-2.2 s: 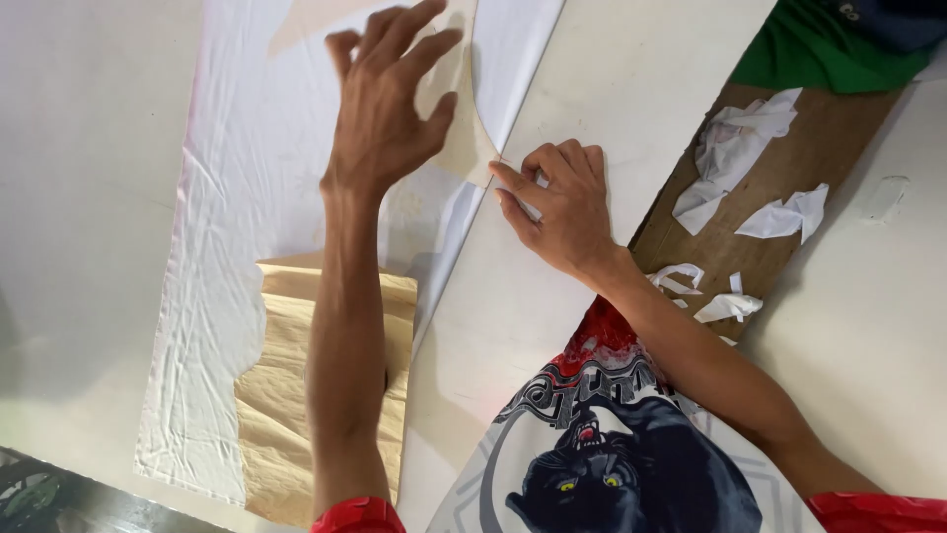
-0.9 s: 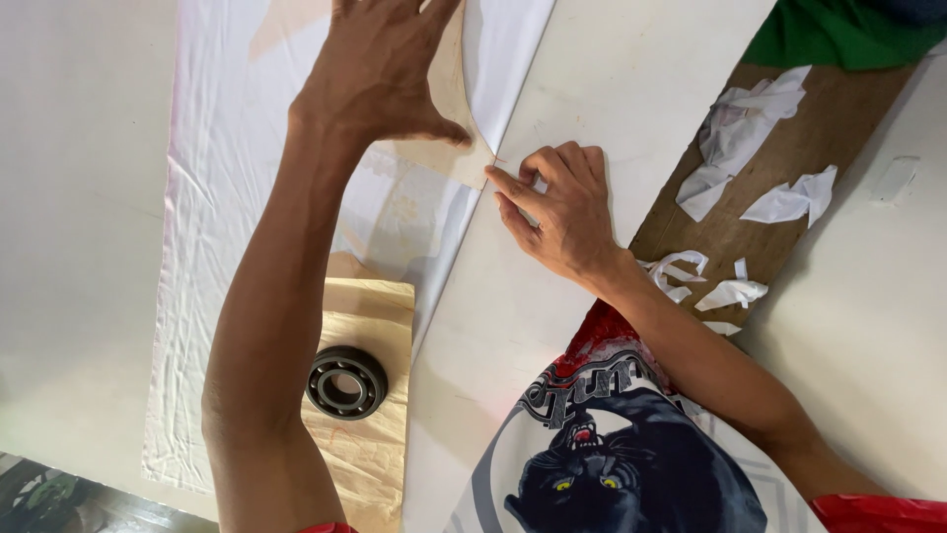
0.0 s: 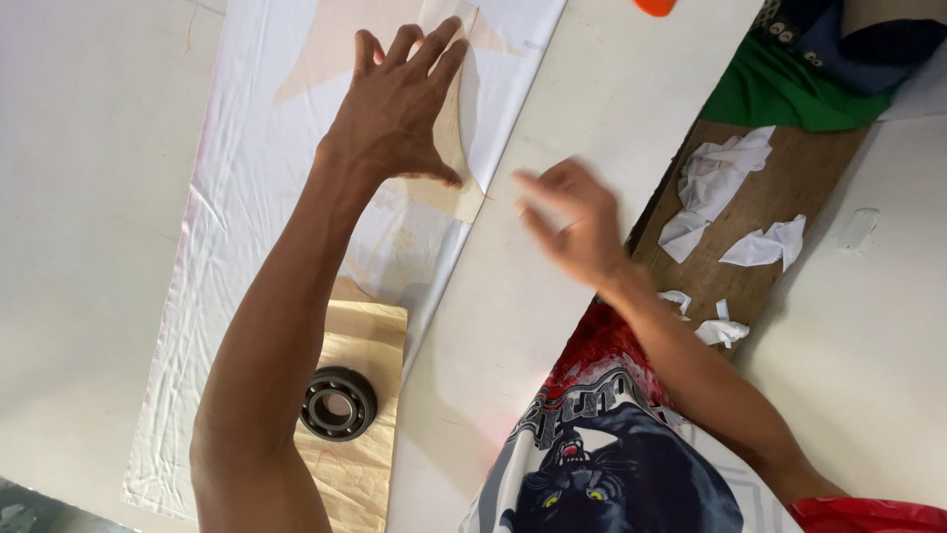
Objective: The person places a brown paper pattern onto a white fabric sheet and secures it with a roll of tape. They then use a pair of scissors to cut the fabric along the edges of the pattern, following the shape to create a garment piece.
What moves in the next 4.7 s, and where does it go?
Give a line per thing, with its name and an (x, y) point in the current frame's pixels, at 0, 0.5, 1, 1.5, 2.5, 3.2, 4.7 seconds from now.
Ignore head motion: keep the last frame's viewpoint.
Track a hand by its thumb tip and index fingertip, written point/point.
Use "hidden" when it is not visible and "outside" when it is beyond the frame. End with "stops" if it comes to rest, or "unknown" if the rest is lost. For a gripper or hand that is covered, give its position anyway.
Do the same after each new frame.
orange tailor's chalk: (654, 6) outside (490, 20) (462, 39) (455, 43) (456, 38) (437, 169)
off-white curved card template: (448, 121) (448, 118) (443, 118) (445, 122) (452, 131) (450, 140) (442, 157)
left hand: (452, 195)/(455, 47) (454, 194)/(450, 45) (454, 194)/(450, 46) (453, 191)/(449, 51) (454, 189)/(453, 49) (453, 186)/(458, 49) (454, 191)/(441, 116)
right hand: (518, 206)/(515, 176) (637, 5)/outside (503, 13)/(498, 21) (479, 29)/(484, 11) (479, 28)/(479, 22) (493, 27)/(516, 30) (462, 153)/(455, 146)

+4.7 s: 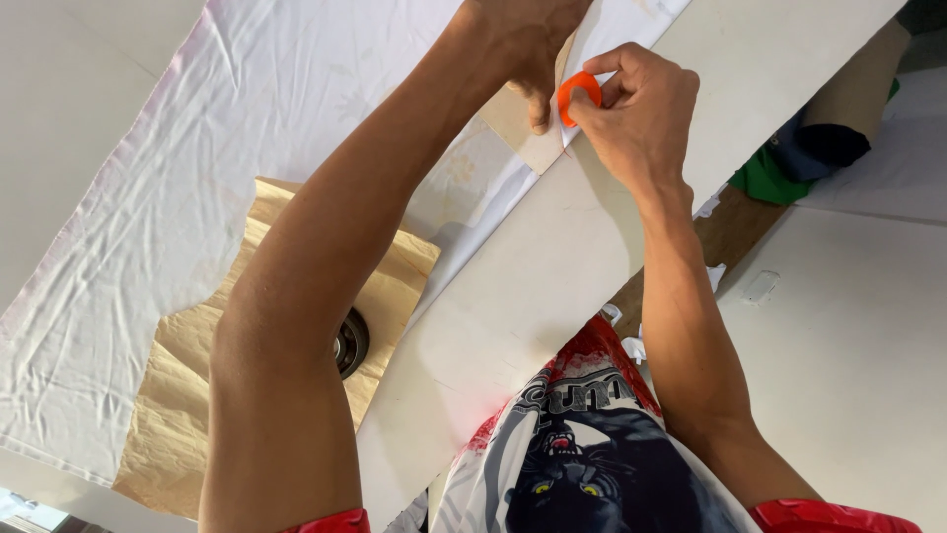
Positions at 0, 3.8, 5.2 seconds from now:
orange tailor's chalk: (579, 98) (678, 191) outside
off-white curved card template: (530, 96) (535, 96) outside
left hand: (530, 137)/(544, 51) (548, 121)/(556, 68) (765, 27)/(730, 33)
right hand: (584, 93)/(580, 83) (686, 180)/(678, 168) outside

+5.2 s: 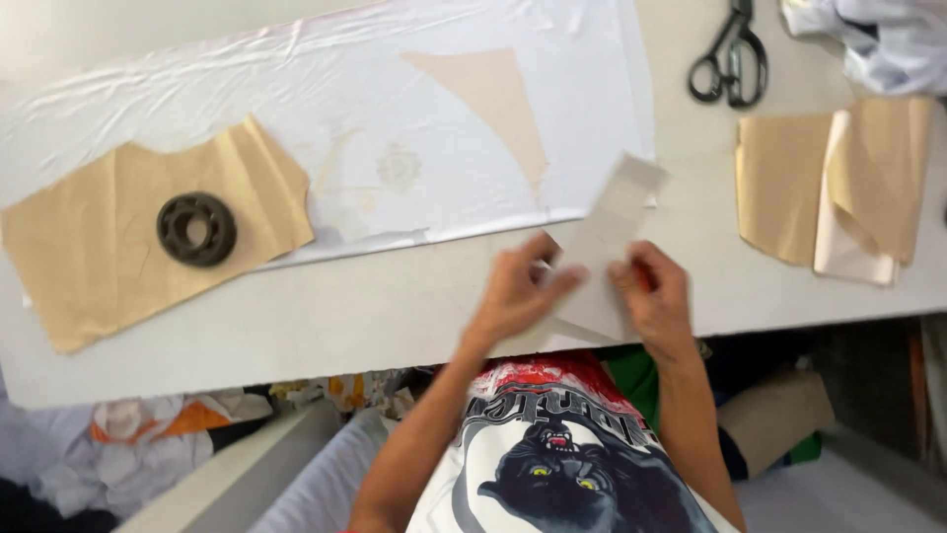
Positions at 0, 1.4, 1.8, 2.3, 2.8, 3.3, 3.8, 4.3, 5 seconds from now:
brown paper pattern marked SF: (151, 230) (151, 230) (151, 230) (151, 230) (151, 230) (151, 230) (181, 230) (170, 226) (306, 155)
black metal ball bearing ring: (197, 230) (197, 230) (199, 227) (177, 239) (504, 309) (580, 297) (577, 285) stops
orange tailor's chalk: (641, 275) hidden hidden (784, 221) stops
off-white curved card template: (604, 249) (715, 235) stops
left hand: (579, 275)/(561, 263) (361, 354)/(352, 370) (230, 321)/(219, 356) (232, 326)/(227, 361) (254, 323)/(250, 357) (290, 313)/(284, 351) (85, 340)/(77, 350) (26, 341)/(42, 348) (115, 264)/(95, 246)
right hand: (611, 261)/(615, 270) (290, 275)/(279, 261) (193, 268)/(188, 188) (159, 282)/(179, 210) (470, 330)/(522, 288) (546, 304)/(606, 261) (282, 157)/(300, 143) (250, 137)/(255, 137) (465, 94)/(490, 106)

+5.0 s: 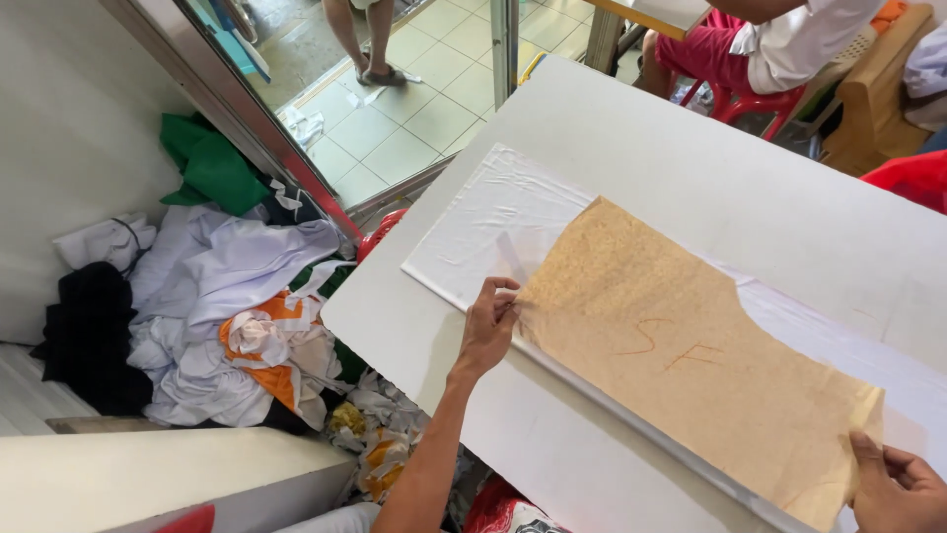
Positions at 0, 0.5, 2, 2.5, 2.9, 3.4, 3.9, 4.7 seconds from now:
brown paper pattern marked SF: (688, 355) (728, 382) (715, 371) (703, 373) (695, 372) (720, 396) (706, 389) (729, 400)
left hand: (513, 310)/(517, 292) (553, 330)/(573, 321) (591, 339)/(599, 328) (584, 331)/(588, 317) (577, 327)/(582, 316) (598, 350)/(602, 339) (608, 354)/(610, 342) (606, 354)/(608, 343)
right hand: (857, 427)/(867, 451) (915, 468)/(919, 476) (895, 494)/(913, 507) (895, 503)/(902, 515) (868, 499)/(876, 515) (908, 529)/outside outside outside

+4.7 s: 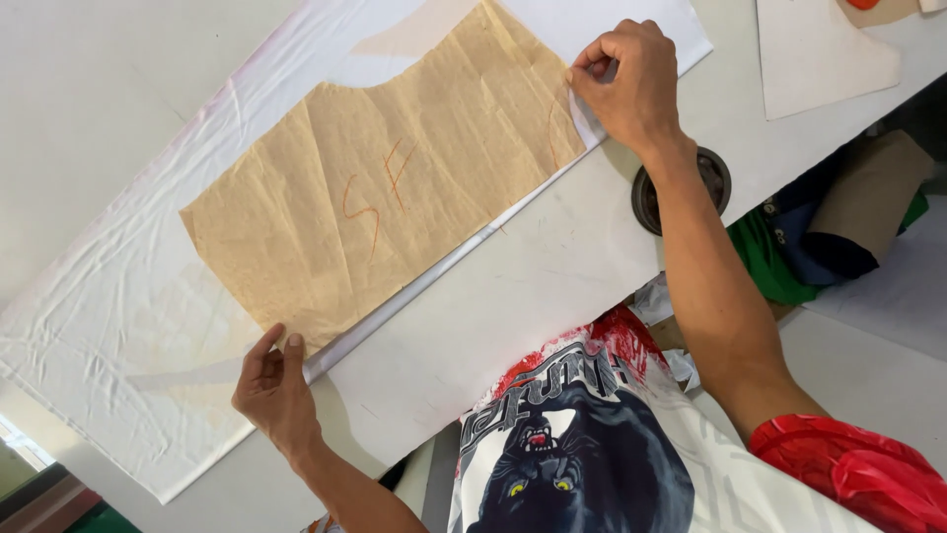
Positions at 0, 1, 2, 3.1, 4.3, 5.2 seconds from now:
brown paper pattern marked SF: (385, 192) (384, 173) (390, 162) (378, 187) (381, 201) (387, 207)
left hand: (293, 337)/(281, 328) (529, 101)/(537, 72) (533, 106)/(543, 71) (286, 331)/(271, 360) (299, 359)/(307, 376) (317, 357)/(319, 379)
right hand: (571, 73)/(581, 80) (567, 71)/(577, 74) (563, 98)/(558, 71) (557, 157)/(563, 75) (559, 152)/(559, 74) (565, 153)/(567, 74)

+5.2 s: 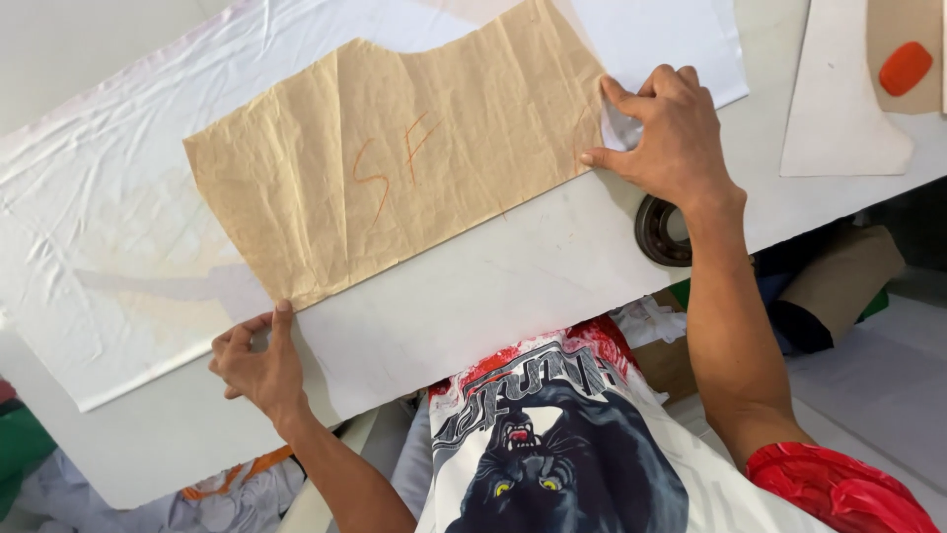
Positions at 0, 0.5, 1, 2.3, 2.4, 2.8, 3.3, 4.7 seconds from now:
black metal ball bearing ring: (669, 228) (669, 228) (669, 228) (669, 228) (674, 229) (635, 251) (409, 156) (403, 155)
left hand: (286, 300)/(282, 323) (385, 175)/(380, 165) (556, 127)/(541, 85) (674, 292)/(672, 222) (681, 283)/(689, 207) (655, 296)/(629, 204) (446, 183)/(381, 171) (289, 277)/(252, 278)
right hand: (585, 160)/(607, 83) (582, 162)/(603, 83) (580, 163)/(603, 82) (583, 157)/(602, 87) (581, 155)/(600, 85) (580, 155)/(603, 84) (583, 157)/(602, 86) (619, 145)/(648, 72)

